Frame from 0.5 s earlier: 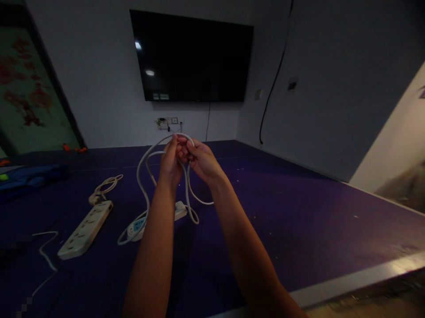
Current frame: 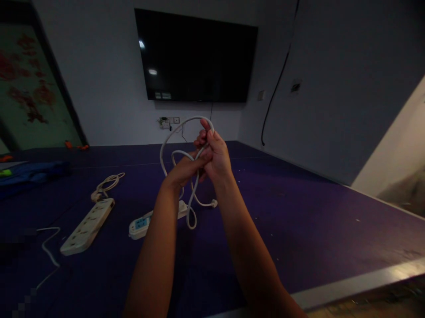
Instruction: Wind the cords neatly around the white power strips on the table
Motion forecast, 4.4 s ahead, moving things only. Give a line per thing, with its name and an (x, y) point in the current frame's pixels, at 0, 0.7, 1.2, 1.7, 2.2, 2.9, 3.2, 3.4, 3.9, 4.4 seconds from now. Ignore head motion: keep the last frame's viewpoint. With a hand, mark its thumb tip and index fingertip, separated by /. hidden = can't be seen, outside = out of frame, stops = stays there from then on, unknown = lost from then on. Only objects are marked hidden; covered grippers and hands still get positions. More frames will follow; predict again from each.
white power strip with blue sockets and cord: (147, 223) (143, 225) (167, 215) (192, 215) (203, 212) (201, 207) (199, 205) (196, 207) (194, 214) (194, 210)
left hand: (212, 154)/(209, 162) (151, 131)/(168, 140) (126, 134)/(138, 137) (105, 143)/(110, 142) (95, 157)/(97, 158) (167, 166)/(161, 158) (187, 182)/(189, 170) (196, 187)/(200, 181) (215, 213)/(216, 210) (210, 178)/(213, 166)
right hand: (204, 128)/(197, 119) (180, 206)/(181, 200) (179, 170)/(186, 173) (205, 156)/(204, 155) (242, 153)/(237, 154) (224, 150)/(225, 158) (213, 152)/(214, 155) (211, 150)/(212, 153) (202, 157)/(203, 157) (209, 166)/(207, 166)

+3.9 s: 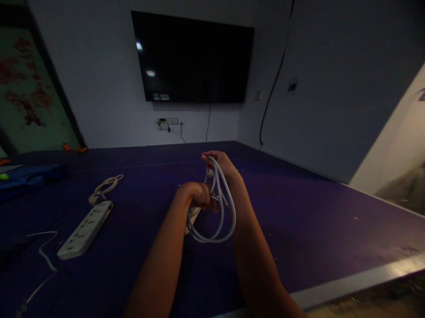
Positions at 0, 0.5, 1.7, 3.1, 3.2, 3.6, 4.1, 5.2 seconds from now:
left hand: (213, 214)/(214, 210) (208, 179)/(211, 167) (197, 164)/(191, 161) (198, 167)/(195, 166) (199, 167)/(194, 168) (200, 165)/(196, 169) (185, 164)/(183, 165) (186, 159)/(187, 162)
right hand: (200, 157)/(201, 158) (207, 166)/(205, 167) (209, 182)/(203, 157) (207, 157)/(208, 158) (205, 157)/(207, 157) (206, 149)/(206, 150) (196, 155)/(198, 144) (194, 159)/(191, 139)

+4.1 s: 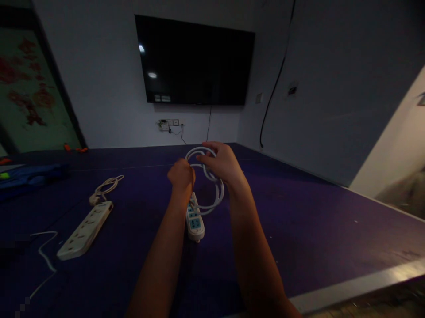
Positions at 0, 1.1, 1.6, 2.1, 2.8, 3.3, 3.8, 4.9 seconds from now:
left hand: (187, 165)/(185, 166) (188, 161)/(189, 163) (183, 144)/(186, 163) unknown
right hand: (198, 156)/(200, 145) (195, 161)/(193, 140) (196, 160)/(203, 159) (191, 160)/(195, 148) (202, 147)/(199, 145) (198, 158)/(197, 156) (221, 139)/(220, 134) (278, 137)/(278, 131)

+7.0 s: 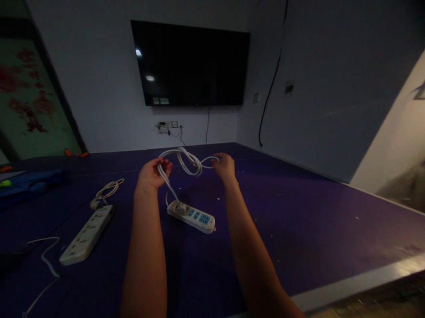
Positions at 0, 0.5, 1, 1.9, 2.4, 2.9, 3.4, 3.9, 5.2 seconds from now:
white power strip with blue sockets and cord: (193, 216) (209, 225) (209, 226) (206, 228) (205, 228) (207, 225) stops
left hand: (163, 160)/(162, 160) (164, 155)/(166, 151) (161, 150)/(164, 148) (192, 182)/(192, 169) (178, 158)/(187, 160) (169, 153)/(180, 153) (174, 155)/(174, 164) (182, 152)/(181, 164) (184, 151)/(184, 157)
right hand: (212, 162)/(213, 157) (213, 151)/(212, 146) (201, 164)/(199, 160) (180, 166)/(170, 160) (186, 160)/(187, 146) (197, 150)/(196, 156) (192, 156)/(189, 159) (188, 155)/(184, 158) (187, 162)/(178, 161)

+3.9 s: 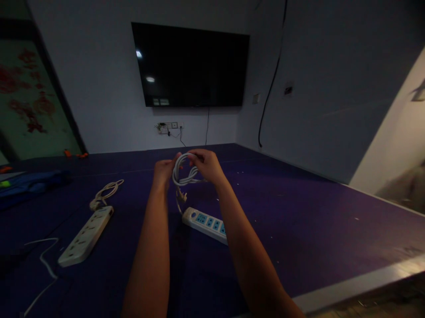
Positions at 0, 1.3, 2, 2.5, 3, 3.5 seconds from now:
left hand: (181, 153)/(181, 165) (184, 151)/(184, 158) (182, 163)/(187, 160) (200, 180)/(198, 171) (203, 188)/(202, 182) (198, 194)/(200, 179)
right hand: (187, 156)/(183, 158) (187, 163)/(177, 162) (187, 162)/(178, 161) (194, 152)/(191, 154) (222, 144)/(219, 145) (206, 151)/(203, 150)

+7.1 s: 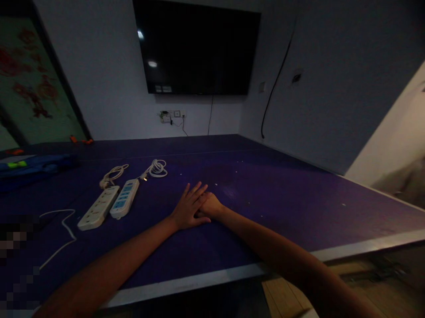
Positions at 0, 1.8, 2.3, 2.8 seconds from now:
right hand: (192, 212)/(189, 204) (187, 241)/(176, 230) (187, 234)/(177, 223) (186, 234)/(177, 222)

